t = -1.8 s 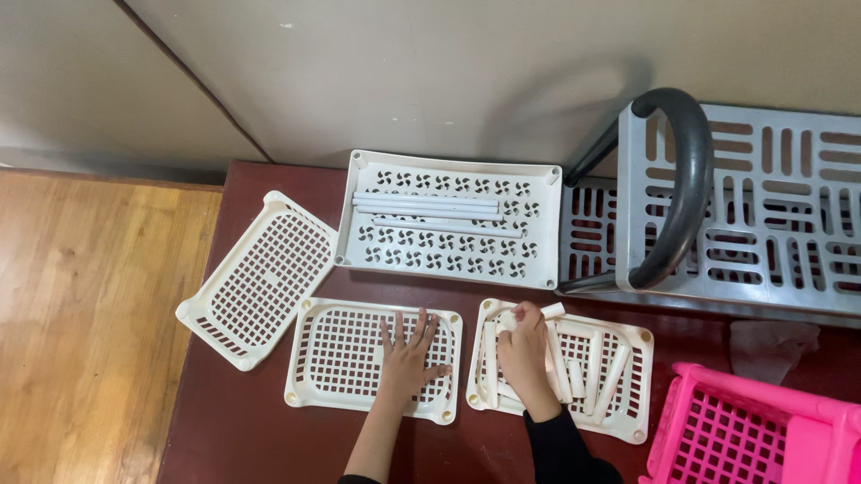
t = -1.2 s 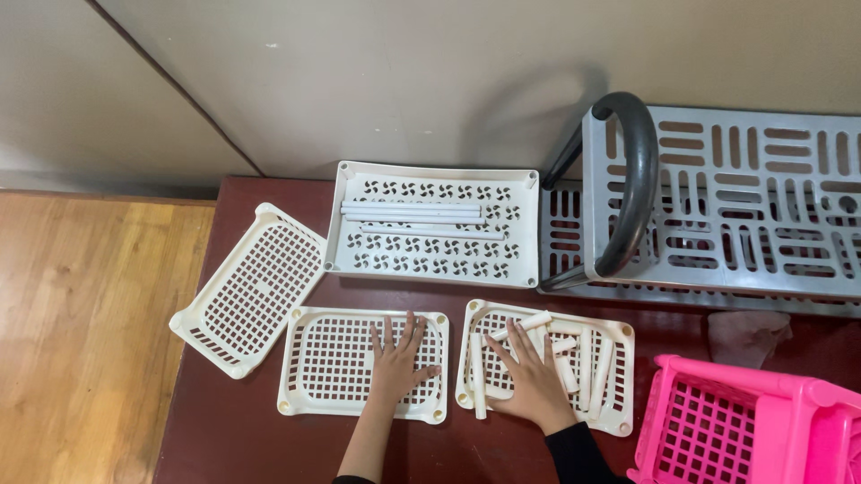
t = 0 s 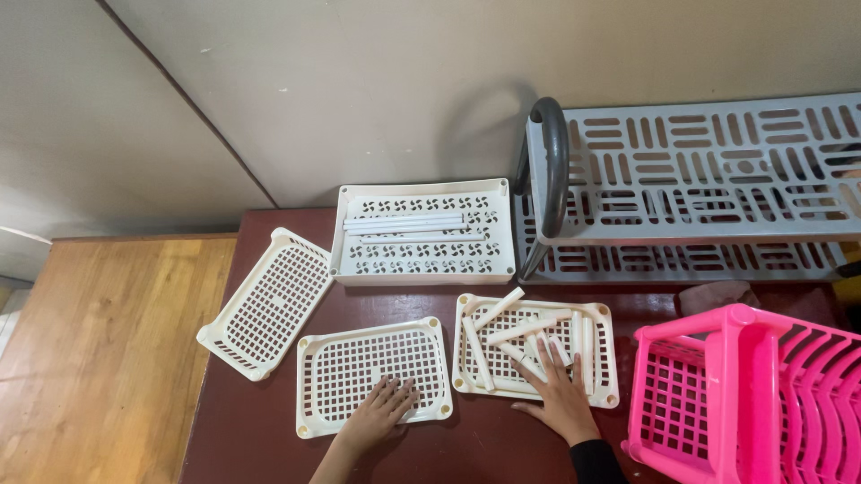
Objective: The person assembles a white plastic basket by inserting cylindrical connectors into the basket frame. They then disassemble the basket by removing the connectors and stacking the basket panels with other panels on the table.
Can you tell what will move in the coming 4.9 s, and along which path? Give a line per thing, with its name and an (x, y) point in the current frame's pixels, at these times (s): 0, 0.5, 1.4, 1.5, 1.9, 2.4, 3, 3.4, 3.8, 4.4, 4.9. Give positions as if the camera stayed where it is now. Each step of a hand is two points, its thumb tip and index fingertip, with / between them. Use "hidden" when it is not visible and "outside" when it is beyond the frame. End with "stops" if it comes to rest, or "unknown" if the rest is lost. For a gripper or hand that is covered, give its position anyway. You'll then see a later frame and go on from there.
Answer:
cream lattice basket with corner sockets: (535, 350) (533, 348) (499, 354) (486, 359) (458, 368) (429, 367) (415, 365) (400, 365) stops
cream lattice basket with corner sockets: (374, 376) (366, 366) (399, 372) (396, 372) (397, 374) (399, 366) (406, 366) stops
bunch of short white cylindrical connectors: (530, 343) (527, 345) (495, 351) (481, 357) (456, 364) (424, 366) (410, 367) stops
left hand: (410, 421)/(418, 390) (390, 418)/(399, 398) (435, 422)/(435, 408) (438, 421)/(438, 408) (419, 432)/(426, 415) (363, 401)/(348, 392) (337, 377)/(332, 373) (328, 382)/(326, 382) (326, 384)/(325, 384) (329, 380)/(336, 391) (288, 367)/(265, 366)
right hand: (515, 408)/(514, 358) (518, 394)/(510, 366) (492, 405)/(487, 383) (481, 413)/(474, 391) (453, 416)/(443, 400) (431, 415)/(416, 397) (476, 376)/(492, 345) (466, 378)/(476, 349) (468, 378)/(486, 356) (469, 375)/(476, 367) (471, 368)/(479, 363)

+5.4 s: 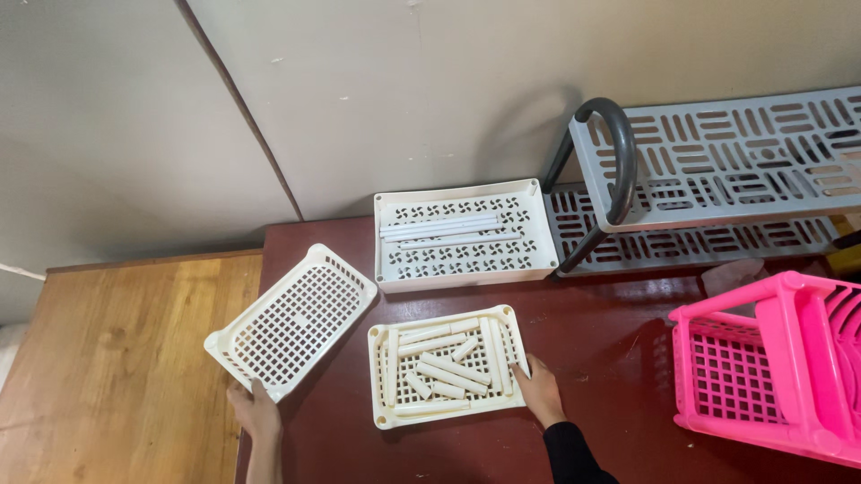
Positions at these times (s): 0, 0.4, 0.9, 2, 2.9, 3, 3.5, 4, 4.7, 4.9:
cream lattice basket with corner sockets: (448, 366) (458, 372) (458, 372) hidden hidden hidden hidden hidden (458, 325) (460, 283)
cream lattice basket with corner sockets: (448, 370) (459, 372) hidden hidden hidden hidden hidden hidden hidden (461, 293)
white lattice basket with capped corners: (295, 323) (336, 315) (454, 358) (462, 363) (459, 364) (458, 363) (455, 362) (458, 363) (455, 304) (455, 260)
left hand: (255, 376)/(243, 373) (272, 367)/(269, 358) (388, 382)/(382, 368) (396, 391)/(385, 374) (395, 390)/(376, 365) (395, 389)/(373, 361) (394, 386)/(372, 349) (390, 375)/(369, 361) (372, 330)/(386, 322) (382, 294)/(372, 275)
right hand: (514, 365)/(520, 360) (524, 361)/(547, 338) (532, 354)/(539, 330) (542, 359)/(546, 335) (536, 361)/(540, 334) (536, 361)/(541, 334) (533, 368)/(539, 341) (528, 359)/(542, 342) (544, 313)/(537, 303) (543, 267)/(533, 258)

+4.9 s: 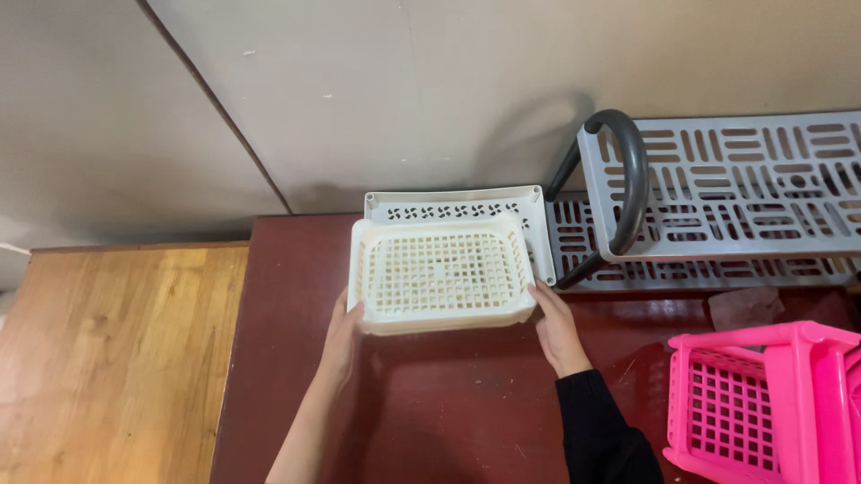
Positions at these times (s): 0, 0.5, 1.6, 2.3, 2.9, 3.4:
cream lattice basket with corner sockets: (444, 296) (444, 273) stops
cream lattice basket with corner sockets: (444, 307) (444, 285) stops
white lattice basket with capped corners: (440, 272) (441, 241) stops
left hand: (359, 302)/(353, 279) (412, 340)/(383, 295) (419, 433)/(397, 393) (388, 448)/(350, 410) (575, 479)/(580, 427) (677, 477)/(675, 450)
right hand: (534, 286)/(526, 273) (494, 309)/(518, 284) (501, 385)/(513, 347) (528, 443)/(538, 400) outside outside/(780, 456)

